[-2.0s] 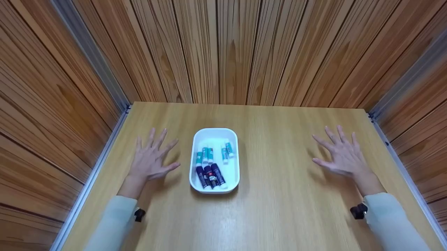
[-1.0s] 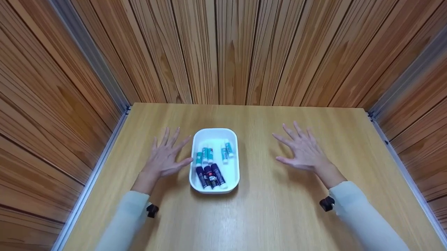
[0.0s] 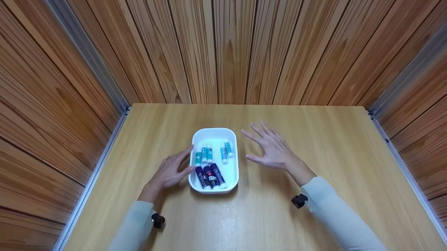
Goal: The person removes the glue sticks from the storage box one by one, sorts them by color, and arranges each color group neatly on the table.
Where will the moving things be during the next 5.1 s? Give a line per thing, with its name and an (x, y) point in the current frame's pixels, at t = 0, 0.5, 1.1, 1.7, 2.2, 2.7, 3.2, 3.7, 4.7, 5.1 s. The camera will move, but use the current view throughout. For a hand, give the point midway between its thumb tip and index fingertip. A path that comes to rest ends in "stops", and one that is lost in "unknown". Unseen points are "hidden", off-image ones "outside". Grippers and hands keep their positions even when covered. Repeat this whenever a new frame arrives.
teal and white glue stick: (210, 154) (210, 154) (210, 154) (210, 154) (210, 154) (210, 154) (209, 155) (209, 155) (206, 148) (212, 143)
right hand: (247, 144) (239, 140) (222, 139) (212, 143) (209, 149) (208, 151) (210, 153) (209, 155) (206, 148) (212, 142)

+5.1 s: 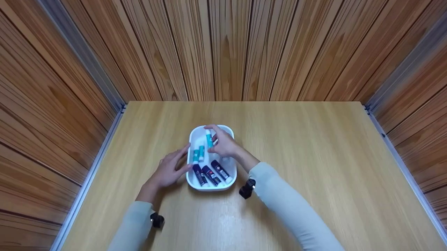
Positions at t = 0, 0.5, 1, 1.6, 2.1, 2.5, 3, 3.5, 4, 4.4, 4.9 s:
teal and white glue stick: (210, 140) (226, 131) (247, 128) (257, 138) (257, 141) (257, 142) (257, 142) (262, 142) stops
right hand: (209, 139) (226, 130) (247, 127) (258, 137) (258, 140) (259, 140) (258, 139) (257, 132) (244, 132) (230, 133) (210, 138)

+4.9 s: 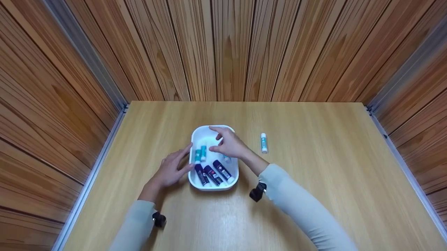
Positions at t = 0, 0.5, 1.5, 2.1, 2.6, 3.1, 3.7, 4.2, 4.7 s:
teal and white glue stick: (203, 151) (203, 151) (203, 151) (203, 151) (204, 151) (204, 150) (203, 144) (205, 141) (215, 134)
right hand: (212, 138) (204, 144) (206, 149) (205, 151) (206, 151) (206, 151) (204, 145) (206, 141) (216, 134)

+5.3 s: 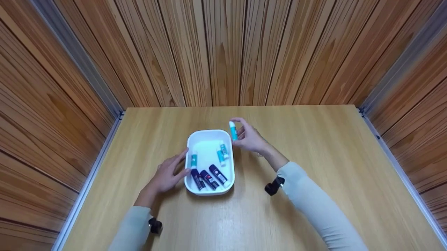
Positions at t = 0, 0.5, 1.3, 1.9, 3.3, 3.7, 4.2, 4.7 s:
teal and white glue stick: (233, 131) (252, 133) (266, 139) (267, 144) stops
right hand: (235, 132) (254, 133) (268, 138) (268, 144) (268, 143) (267, 140) (250, 141) (229, 141)

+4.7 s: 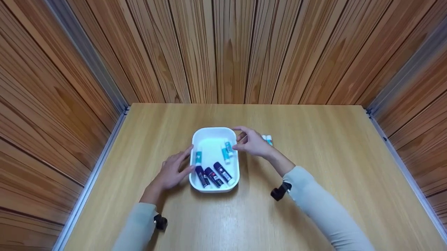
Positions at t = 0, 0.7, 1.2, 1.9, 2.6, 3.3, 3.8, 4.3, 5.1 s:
teal and white glue stick: (198, 156) (198, 156) (198, 156) (198, 156) (198, 155) (198, 156) (200, 152) (204, 149) (215, 141)
right hand: (235, 139) (211, 146) (203, 152) (200, 155) (199, 156) (199, 157) (201, 154) (205, 150) (216, 141)

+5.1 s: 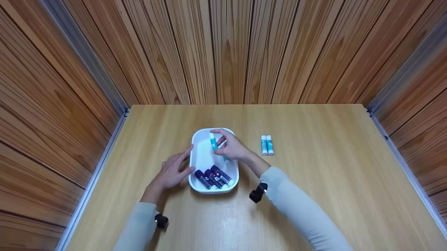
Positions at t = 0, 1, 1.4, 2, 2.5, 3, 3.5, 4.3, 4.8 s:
teal and white glue stick: (214, 142) (238, 138) (252, 137) (273, 137) (277, 141) (275, 143) (274, 145) (277, 148) (277, 148)
right hand: (215, 142) (240, 138) (254, 137) (275, 137) (280, 139) (278, 141) (278, 142) (280, 136) (267, 135)

